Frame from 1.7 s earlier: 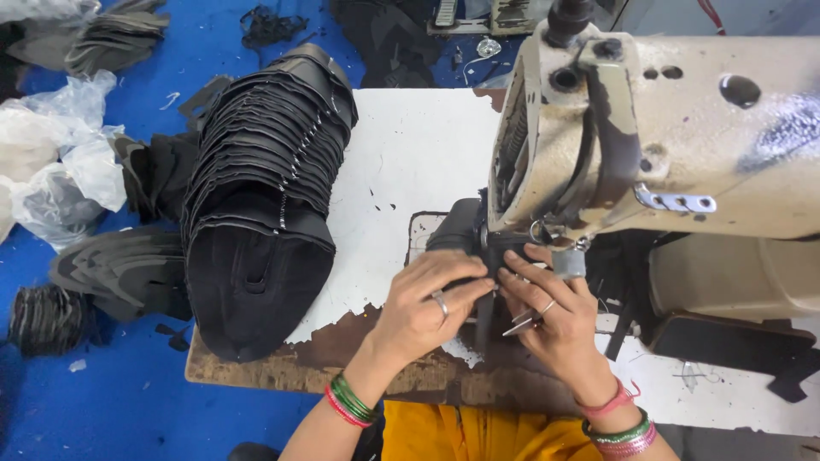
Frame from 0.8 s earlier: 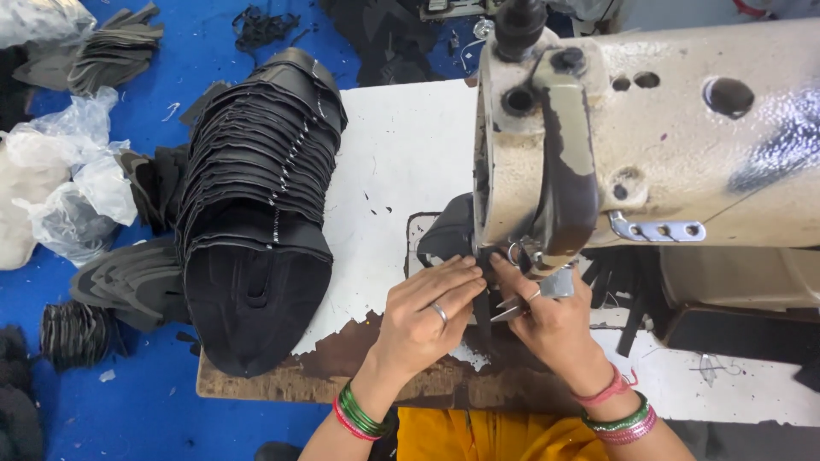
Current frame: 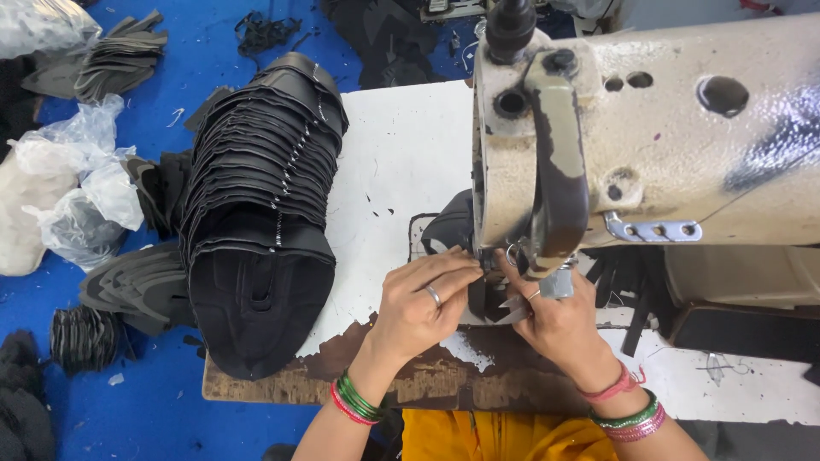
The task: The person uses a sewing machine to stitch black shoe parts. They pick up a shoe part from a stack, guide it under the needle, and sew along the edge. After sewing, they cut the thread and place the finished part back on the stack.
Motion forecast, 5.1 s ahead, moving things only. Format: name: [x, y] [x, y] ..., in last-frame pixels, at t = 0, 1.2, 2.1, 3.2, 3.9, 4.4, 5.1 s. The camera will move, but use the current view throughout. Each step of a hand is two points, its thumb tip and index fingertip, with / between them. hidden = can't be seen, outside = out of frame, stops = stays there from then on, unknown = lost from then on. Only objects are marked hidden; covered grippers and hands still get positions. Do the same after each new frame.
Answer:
black shoe upper: [461, 250] [450, 251] [447, 244] [465, 272] [456, 262] [455, 242] [444, 233]
metal thread snips: [515, 303] [512, 337] [509, 320] [496, 357] [498, 352] [500, 325] [508, 307]
left hand: [465, 279]/[477, 272] [459, 253]/[443, 227] [465, 252]/[437, 225] [457, 298]/[452, 278] [459, 299]/[454, 287] [461, 276]/[458, 265] [457, 262]/[449, 243]
right hand: [523, 304]/[497, 255] [538, 316]/[504, 264] [534, 314]/[501, 259] [509, 318]/[495, 295] [514, 329]/[494, 288] [517, 322]/[487, 267] [522, 300]/[500, 254]

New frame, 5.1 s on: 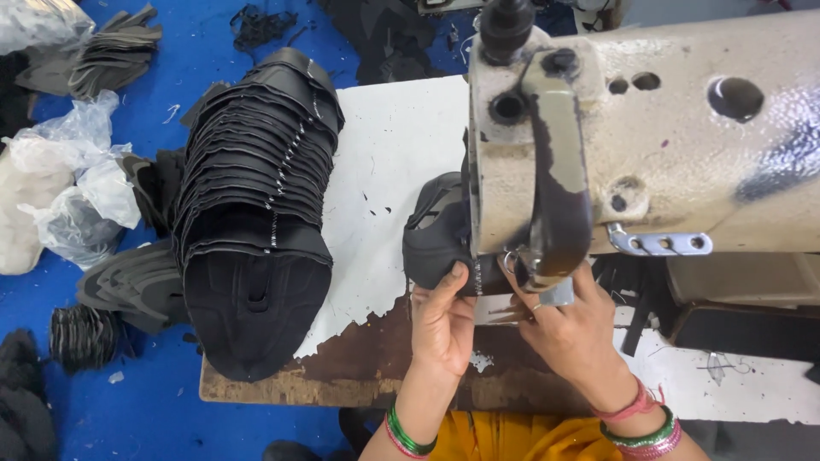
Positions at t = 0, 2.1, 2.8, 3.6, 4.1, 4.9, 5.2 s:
black shoe upper: [446, 238] [447, 198] [447, 198] [447, 198] [447, 165] [409, 49] [394, 2]
black shoe upper: [256, 305] [284, 450] [503, 347] [492, 301] [502, 292] stops
left hand: [459, 268]/[451, 248] [335, 452]/[373, 404] [473, 300]/[473, 296] [460, 239]/[463, 240] [450, 158]/[443, 138] [479, 133]/[477, 104] [456, 64]/[455, 17]

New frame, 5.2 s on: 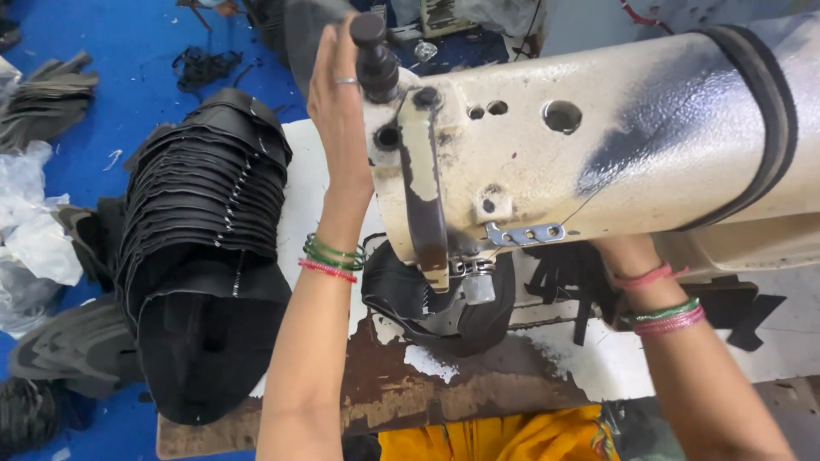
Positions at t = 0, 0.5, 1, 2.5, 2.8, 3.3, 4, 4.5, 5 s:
black shoe upper: [438, 297] [438, 297] [438, 297] [398, 284] [398, 284] [401, 291] [401, 291] [398, 278] [385, 280]
black fabric strip: hidden hidden [488, 372] [405, 301] [405, 301] [405, 302] [404, 297] [406, 294] [404, 339]
left hand: [373, 95]/[366, 56] [354, 238]/[346, 222] [476, 353]/[466, 323] [396, 287]/[387, 294] [396, 284]/[385, 294] [395, 280]/[373, 253] [395, 271]/[374, 237] [390, 299]/[373, 268] [392, 314]/[397, 302]
right hand: [525, 222]/[515, 178] [555, 192]/[562, 172] [499, 364]/[496, 356] [456, 326]/[409, 286] [458, 326]/[412, 283] [445, 322]/[404, 279] [450, 312]/[408, 267] [452, 311]/[415, 270] [441, 304]/[416, 276]

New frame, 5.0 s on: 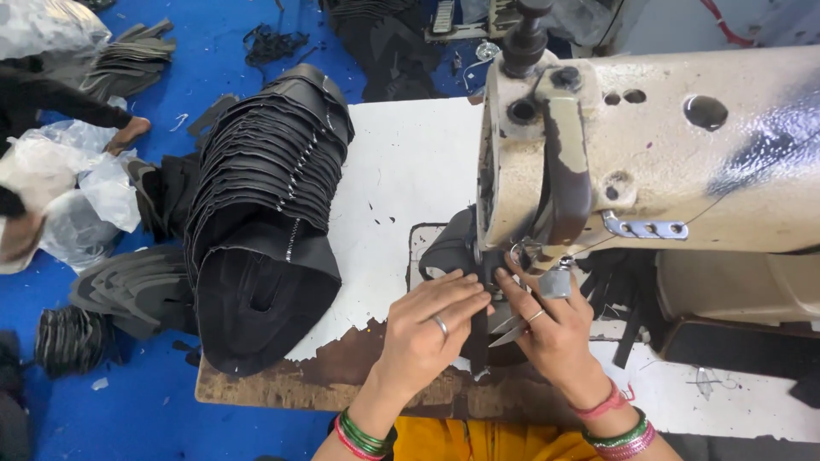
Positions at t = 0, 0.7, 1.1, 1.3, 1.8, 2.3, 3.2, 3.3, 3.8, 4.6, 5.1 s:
black shoe upper: [468, 269] [476, 271] [478, 290] [476, 291] [465, 262] [449, 257] [464, 282] [462, 285] [466, 286] [453, 260] [451, 229]
metal thread snips: [509, 330] [502, 306] [507, 306] [505, 305] [543, 357] [509, 328] [491, 384] [493, 369] [493, 370] [498, 335] [515, 304]
left hand: [472, 304]/[481, 292] [470, 284]/[484, 271] [453, 238]/[466, 223] [478, 216]/[487, 187] [463, 252]/[449, 228] [459, 257]/[432, 233] [447, 303]/[445, 277] [451, 309]/[447, 280] [455, 314]/[453, 294] [457, 282]/[451, 264] [460, 261]/[447, 253]
right hand: [517, 302]/[501, 270] [521, 304]/[505, 265] [528, 305]/[507, 257] [528, 307]/[507, 259] [545, 314]/[541, 283] [534, 324]/[497, 257] [505, 333]/[495, 311] [503, 327]/[493, 305] [512, 341]/[488, 299] [521, 325]/[493, 274] [539, 300]/[513, 262]

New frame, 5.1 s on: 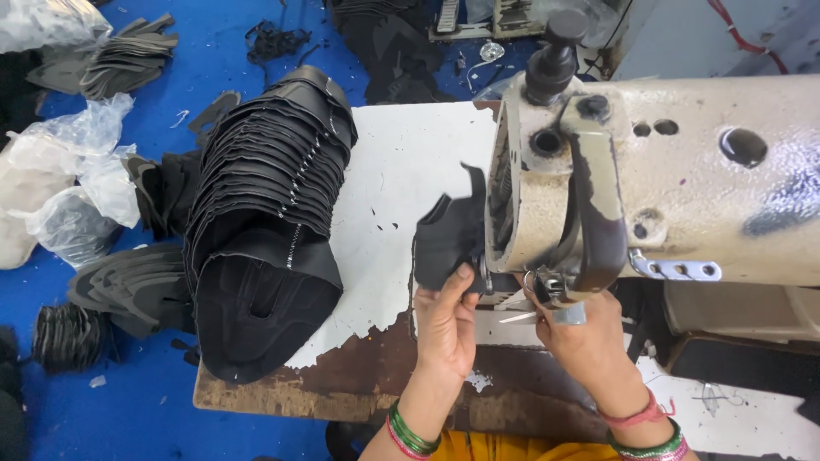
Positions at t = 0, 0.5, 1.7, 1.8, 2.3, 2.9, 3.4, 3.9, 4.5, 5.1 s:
black shoe upper: [455, 241] [450, 224] [450, 224] [450, 224] [450, 224] [450, 224] [455, 173] [438, 144] [418, 111] hidden
black shoe upper: [265, 303] [265, 303] [511, 387] [503, 352] [492, 318] [481, 295] [473, 294] stops
left hand: [465, 274]/[451, 265] [418, 293]/[414, 316] [471, 359]/[475, 343] [470, 318]/[471, 306] [466, 278]/[466, 276] [465, 247]/[469, 242] [501, 175]/[483, 142] [499, 166]/[490, 143] [458, 164]/[444, 119] [438, 316]/[433, 306]
right hand: [546, 313]/[519, 275] [558, 349]/[541, 307] [520, 378]/[532, 335] [520, 339]/[531, 304] [516, 297]/[527, 278] [539, 284]/[539, 270] [620, 261]/[611, 242] [574, 243]/[567, 220] [611, 235]/[618, 220] [647, 219]/[655, 209]

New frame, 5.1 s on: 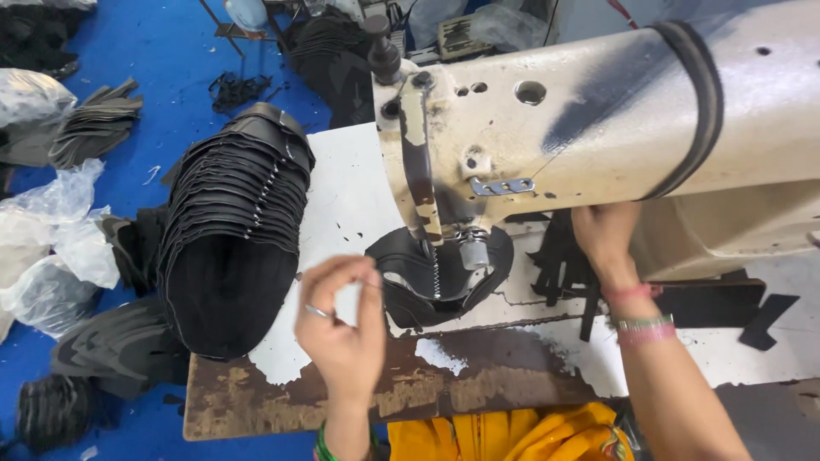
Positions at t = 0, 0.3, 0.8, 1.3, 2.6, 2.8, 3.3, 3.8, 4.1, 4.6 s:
black shoe upper: [438, 275] [438, 275] [440, 280] [452, 284] [444, 287] [444, 292] [441, 286] [439, 284] [434, 286] [430, 283]
black fabric strip: hidden [521, 312] [410, 301] [428, 296] [429, 298] [428, 293] [425, 286] [426, 285] [423, 292] [424, 291]
left hand: [377, 275]/[371, 265] [516, 331]/[509, 296] [409, 284]/[400, 280] [421, 277]/[413, 280] [418, 269]/[400, 252] [419, 270]/[395, 254] [416, 263]/[397, 249] [417, 260]/[398, 242] [416, 264]/[399, 239] [417, 258]/[398, 233]
right hand: [570, 187]/[576, 177] [532, 317]/[543, 259] [459, 314]/[449, 273] [474, 297]/[449, 273] [486, 316]/[438, 277] [476, 314]/[430, 270] [468, 305]/[427, 261] [469, 299]/[428, 259] [469, 301]/[435, 265] [453, 292]/[435, 259]

